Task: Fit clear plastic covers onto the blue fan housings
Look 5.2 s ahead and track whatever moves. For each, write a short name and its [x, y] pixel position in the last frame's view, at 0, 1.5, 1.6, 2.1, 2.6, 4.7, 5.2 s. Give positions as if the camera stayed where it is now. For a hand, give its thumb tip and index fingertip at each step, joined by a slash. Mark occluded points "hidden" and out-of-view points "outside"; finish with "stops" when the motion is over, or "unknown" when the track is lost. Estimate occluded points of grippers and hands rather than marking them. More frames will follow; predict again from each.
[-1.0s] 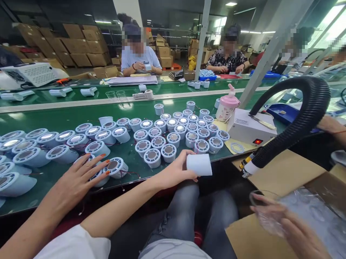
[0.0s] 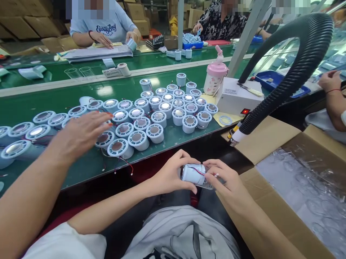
light blue fan housing: [194, 174] [202, 181] [202, 181] [203, 182] [202, 181] [185, 80] [185, 80]
clear plastic cover: [204, 179] [209, 183] [209, 183] [211, 185] [211, 182] hidden hidden
light blue fan housing: [155, 133] [155, 133] [155, 133] [155, 133] [155, 133] [151, 134] [165, 145]
left hand: [200, 195]/[201, 166] [198, 204]/[208, 165] [196, 204]/[209, 165] [197, 205]/[210, 168] [199, 201]/[207, 168] [165, 141]/[151, 129] [171, 150]/[167, 140]
right hand: [207, 175]/[207, 186] [214, 179]/[211, 173] [215, 175]/[211, 173] [215, 167]/[207, 179] [220, 167]/[200, 187] unknown

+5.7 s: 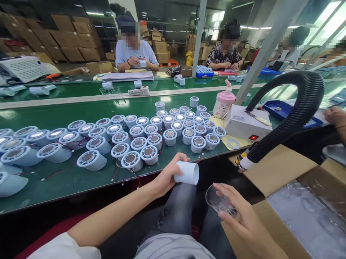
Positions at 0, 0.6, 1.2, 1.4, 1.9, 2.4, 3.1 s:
light blue fan housing: [187, 173] [195, 200] [203, 206] [202, 199] [205, 208] [206, 210] [209, 211]
clear plastic cover: [221, 201] [213, 203] [211, 210] [210, 203] [213, 211] [214, 214] [217, 215]
left hand: [185, 171]/[185, 164] [204, 204]/[207, 196] [201, 229]/[214, 196] [203, 215]/[209, 187] [200, 235]/[215, 193] [200, 238]/[217, 195] [200, 240]/[217, 196]
right hand: [221, 210]/[213, 187] [209, 214]/[207, 212] [218, 199]/[221, 217] [213, 220]/[209, 197] [216, 224]/[214, 199] [219, 213]/[215, 201] [220, 194]/[209, 223]

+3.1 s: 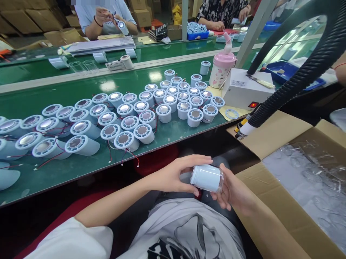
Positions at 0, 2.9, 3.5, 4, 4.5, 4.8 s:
light blue fan housing: [206, 178] [185, 63] stops
light blue fan housing: [144, 133] [161, 147] [188, 163] [196, 168] [199, 171] [200, 173]
clear plastic cover: hidden hidden [200, 169] [204, 170] [207, 172] [208, 175]
left hand: [199, 202]/[214, 164] [162, 142]/[163, 142] [196, 176]/[197, 157] [196, 183]/[204, 157] [198, 189]/[206, 156] [198, 194]/[209, 159]

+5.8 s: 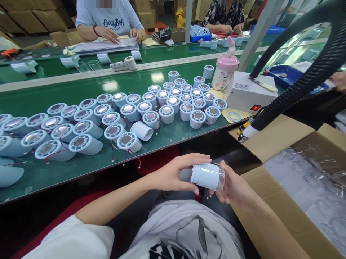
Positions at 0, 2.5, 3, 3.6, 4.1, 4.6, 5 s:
light blue fan housing: [206, 176] [180, 58] stops
light blue fan housing: hidden [142, 142] [148, 143] [175, 161] [189, 182] [191, 169] [193, 169]
clear plastic cover: hidden hidden hidden [227, 176] [209, 171] [209, 166] [210, 169]
left hand: [199, 197]/[213, 163] [152, 139]/[145, 135] [159, 140]/[153, 136] [173, 149]/[184, 157] [197, 170]/[198, 176] [197, 166]/[200, 165] [201, 169]/[204, 165]

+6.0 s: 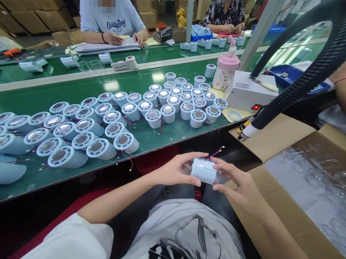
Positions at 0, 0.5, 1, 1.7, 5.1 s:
light blue fan housing: [204, 170] [206, 176] [208, 177] [210, 168] [214, 67]
clear plastic cover: [212, 173] [214, 179] [216, 179] [219, 172] hidden
left hand: [202, 187]/[209, 156] [201, 197]/[215, 162] [202, 197]/[217, 165] [205, 184]/[215, 148] unknown
right hand: [214, 185]/[212, 169] [218, 184]/[216, 168] [222, 168]/[216, 170] [221, 158]/[210, 171] [290, 176]/[274, 171]

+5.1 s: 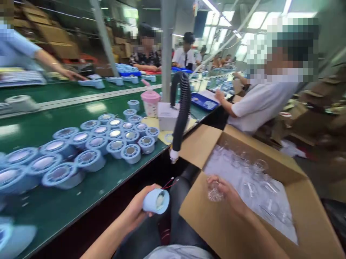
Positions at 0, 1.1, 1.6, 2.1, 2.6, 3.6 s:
light blue fan housing: hidden [150, 217] [153, 216] [153, 222] [153, 225] [151, 222]
clear plastic cover: [215, 190] [161, 217] [162, 215] [162, 219] stops
right hand: [217, 185]/[209, 184] [162, 209]/[166, 220] [168, 226]/[160, 209] [167, 231]/[163, 207] [165, 215]/[164, 206] [168, 219]/[162, 203]

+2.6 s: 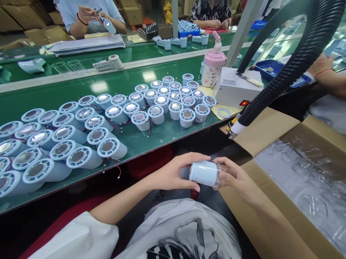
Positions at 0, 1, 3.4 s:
light blue fan housing: [112, 149] [112, 149] [113, 139]
left hand: [201, 194]/[211, 159] [203, 188]/[207, 158] [120, 131]/[127, 129]
right hand: [217, 171]/[212, 164] [223, 175]/[210, 161] [217, 166]/[207, 150]

